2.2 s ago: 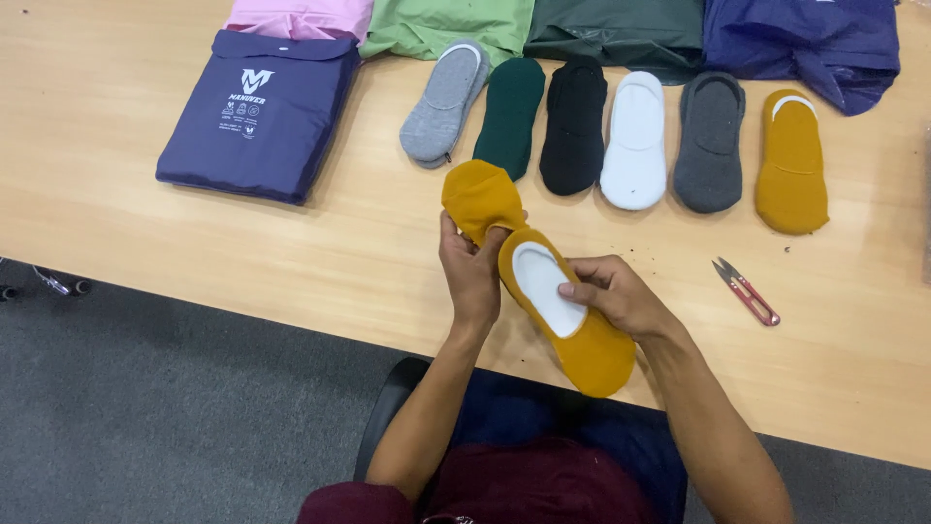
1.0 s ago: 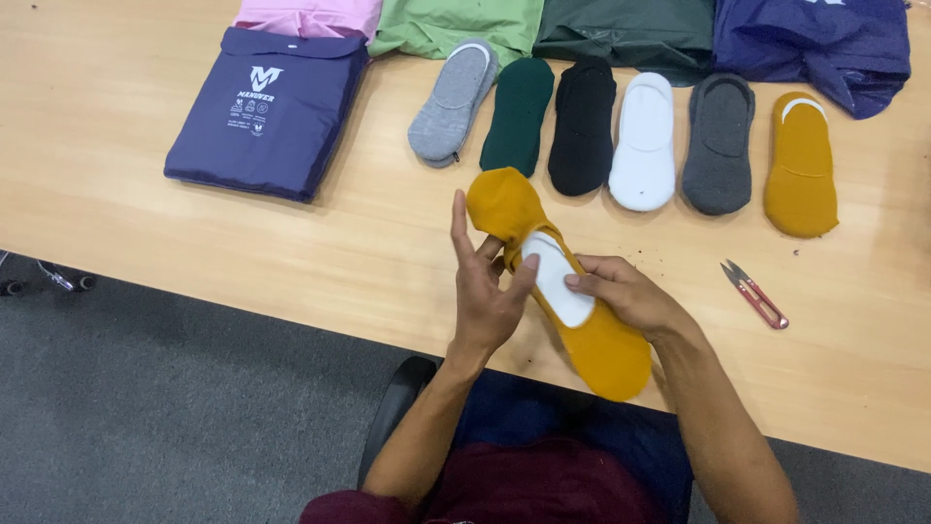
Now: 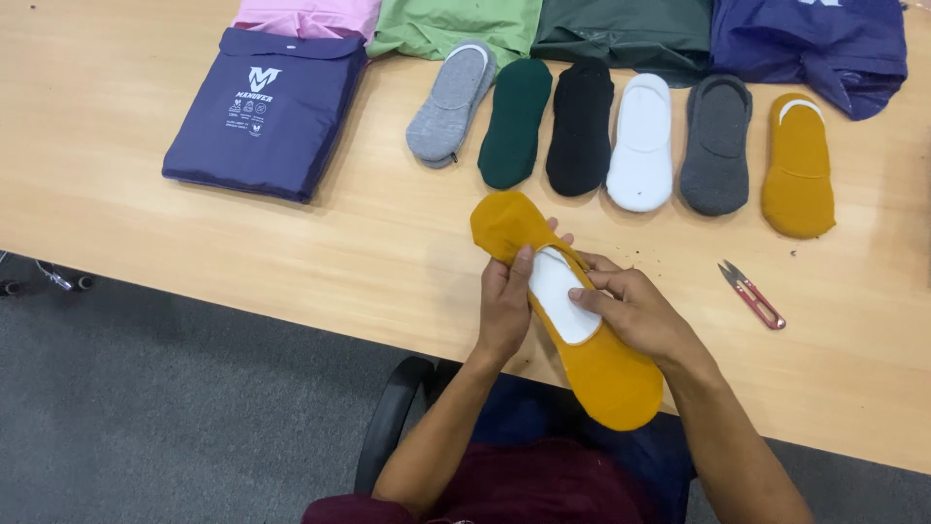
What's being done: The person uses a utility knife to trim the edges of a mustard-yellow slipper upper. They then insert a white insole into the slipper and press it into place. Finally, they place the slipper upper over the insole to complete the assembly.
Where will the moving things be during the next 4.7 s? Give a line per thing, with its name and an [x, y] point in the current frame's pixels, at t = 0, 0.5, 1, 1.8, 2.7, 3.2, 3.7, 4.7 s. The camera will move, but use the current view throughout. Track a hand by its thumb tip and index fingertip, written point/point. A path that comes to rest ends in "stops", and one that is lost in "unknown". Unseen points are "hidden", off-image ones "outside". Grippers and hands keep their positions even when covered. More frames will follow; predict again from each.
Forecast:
mustard-yellow no-show socks with white insert: [567, 306] [575, 314] [570, 319] [614, 357] [619, 375] [599, 363] [587, 356] [584, 318]
left hand: [530, 246]/[548, 223] [510, 250]/[535, 234] [555, 278]/[566, 244] [594, 259]/[614, 263] [598, 283]/[634, 274] [609, 318]/[618, 301] [597, 309]/[597, 302] [584, 298]/[596, 284]
right hand: [564, 302]/[548, 297] [575, 303]/[558, 306] [564, 311]/[552, 311] [612, 343]/[592, 338] [617, 366]/[600, 364] [604, 350]/[589, 346] [595, 363]/[592, 364] [595, 325]/[584, 303]

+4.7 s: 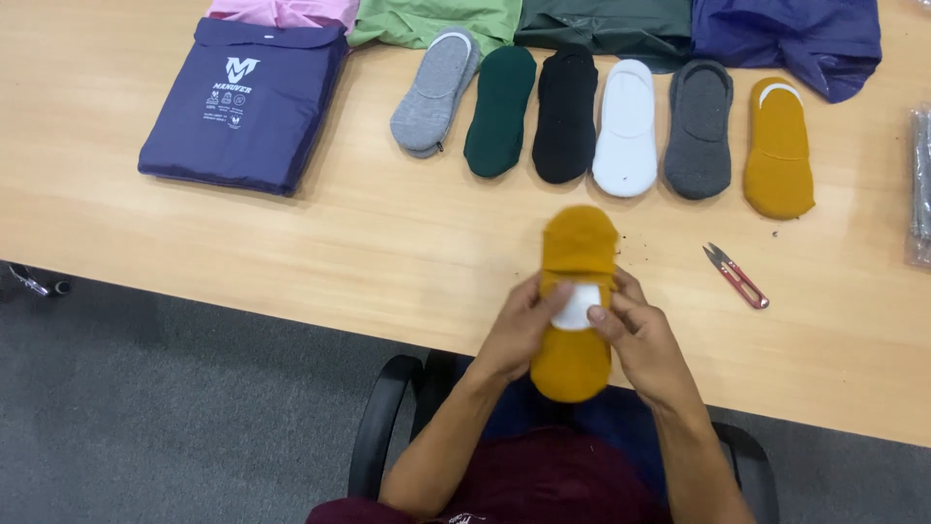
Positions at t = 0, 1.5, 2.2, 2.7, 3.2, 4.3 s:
mustard-yellow no-show socks with white insert: [575, 303] [570, 269] [570, 264] [533, 269] [536, 274] [557, 295]
left hand: [574, 282]/[586, 269] [572, 251]/[574, 237] [582, 275]/[570, 241] [564, 293]/[541, 246] [570, 284]/[551, 248] [595, 326]/[590, 294]
right hand: [586, 309]/[575, 288] [580, 368]/[590, 340] [600, 347]/[622, 378] [581, 338]/[610, 365] [610, 332]/[627, 358] [663, 298]/[649, 299]

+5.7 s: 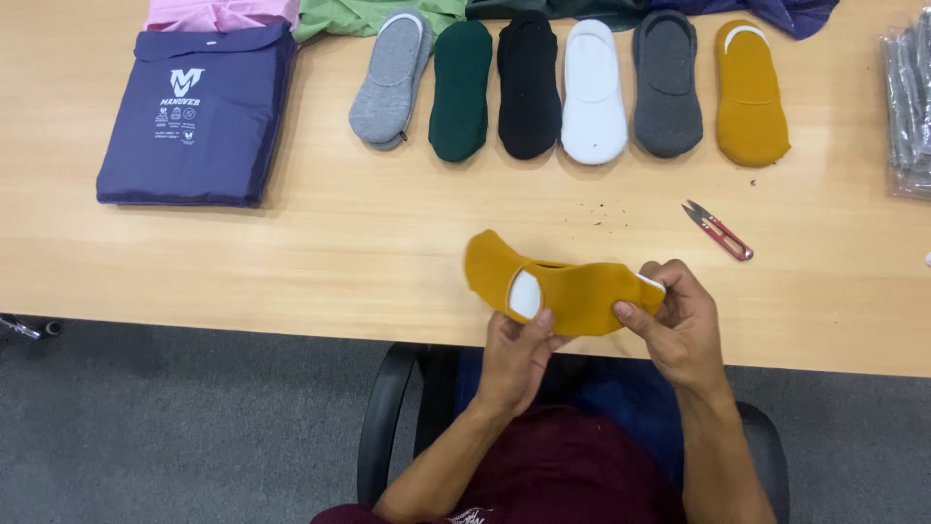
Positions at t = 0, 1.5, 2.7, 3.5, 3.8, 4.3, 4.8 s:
mustard-yellow no-show socks with white insert: [556, 291] [541, 351] [546, 342] [577, 305] [596, 301] [628, 319] [639, 309]
left hand: [556, 305]/[550, 268] [553, 321]/[546, 323] [549, 300]/[546, 301] [567, 276]/[564, 264] [599, 301]/[589, 269] [627, 299]/[632, 282] [640, 301]/[630, 279]
right hand: [618, 301]/[645, 300] [581, 322]/[585, 314] [611, 295]/[606, 296] [589, 302]/[597, 265] [605, 302]/[622, 265] [650, 294]/[684, 243] [663, 262]/[670, 258]

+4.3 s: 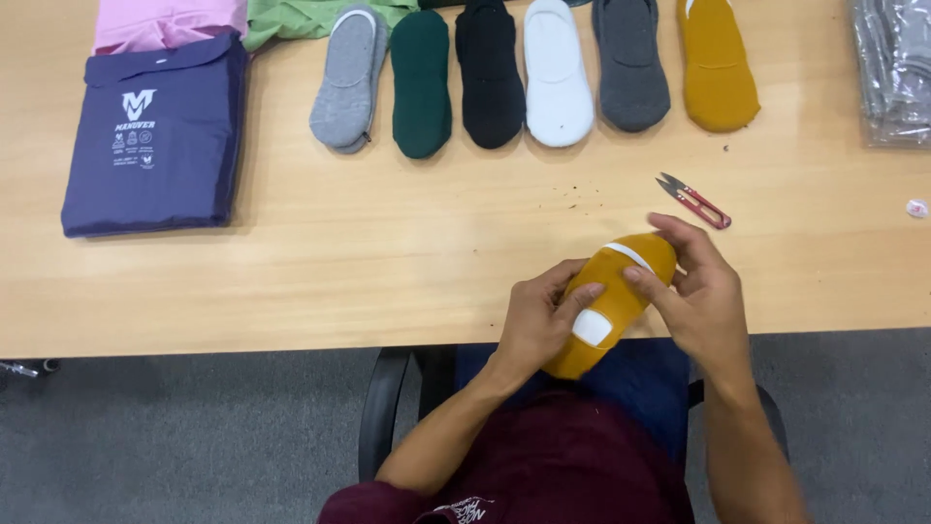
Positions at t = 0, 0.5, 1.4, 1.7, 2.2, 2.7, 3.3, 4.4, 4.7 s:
mustard-yellow no-show socks with white insert: [607, 301] [616, 290] [596, 299] [595, 302] [563, 233] [578, 249] [614, 263] [561, 262] [579, 286]
left hand: [603, 282]/[607, 263] [616, 283]/[605, 260] [606, 291]/[590, 272] [596, 304]/[608, 254] [554, 251]/[536, 189] [559, 248]/[556, 221] [623, 251]/[627, 224] [540, 296]/[536, 277] [546, 308]/[547, 278]
right hand: [626, 274]/[656, 219] [636, 240]/[642, 236] [647, 251]/[650, 216] [614, 233]/[622, 211] [578, 240]/[584, 204] [588, 242]/[596, 224] [648, 254]/[627, 227] [609, 216]/[587, 224] [625, 239]/[609, 239]

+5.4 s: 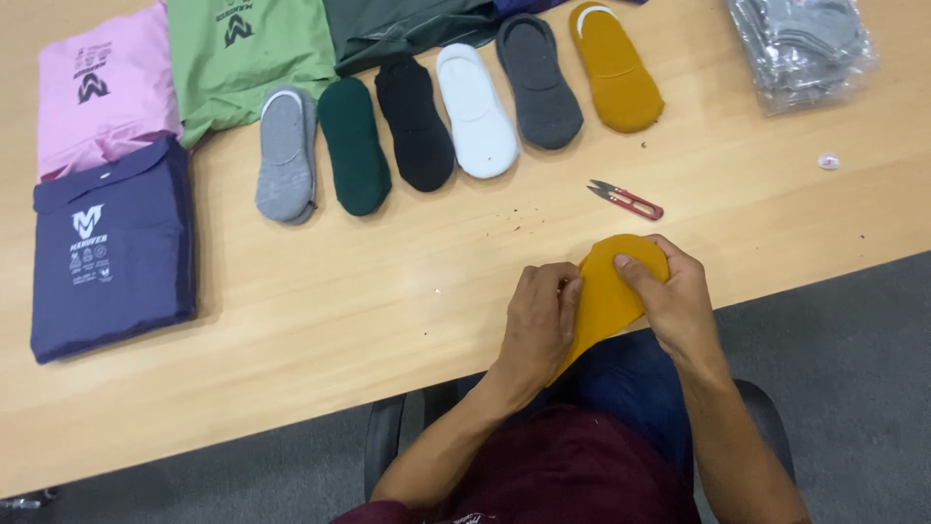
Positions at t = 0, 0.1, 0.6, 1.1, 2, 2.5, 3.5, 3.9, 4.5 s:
mustard-yellow no-show socks with white insert: [601, 303] [600, 308] [553, 315] [500, 291] [519, 288] [545, 281] [511, 303] [550, 268] [600, 272]
left hand: [578, 278]/[578, 279] [578, 281]/[577, 283] [539, 272]/[527, 255] [470, 248]/[484, 266] [477, 243]/[499, 265] [506, 226]/[534, 237] [468, 226]/[476, 214] [474, 186]/[469, 172] [582, 215]/[597, 214]
right hand: [615, 254]/[611, 251] [613, 258]/[611, 255] [560, 237]/[558, 238] [523, 248]/[538, 242] [546, 242]/[548, 238] [576, 228]/[558, 237] [535, 321]/[514, 308] [578, 289]/[558, 274] [626, 289]/[606, 253]

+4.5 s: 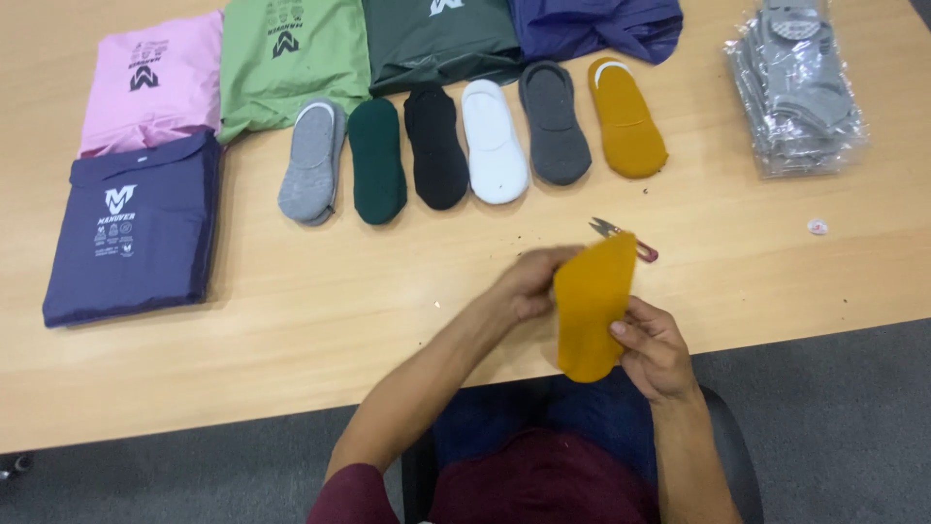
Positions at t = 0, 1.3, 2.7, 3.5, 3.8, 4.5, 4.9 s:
mustard-yellow no-show socks with white insert: [592, 306] [695, 107] stops
mustard-yellow no-show socks with white insert: [627, 118] [627, 118] [627, 118] [618, 118] [629, 115] [547, 222] [500, 230]
left hand: [581, 251]/[595, 252] [478, 193]/[484, 188] [448, 191]/[453, 185] [447, 190]/[451, 184] [449, 194]/[455, 189] [508, 177]/[517, 171] [438, 200]/[440, 186]
right hand: [614, 324]/[599, 288] [701, 140]/[704, 119] [680, 89]/[683, 66] [598, 144]/[621, 100] [617, 124]/[630, 98] [586, 215]/[553, 202] [527, 292]/[577, 225]

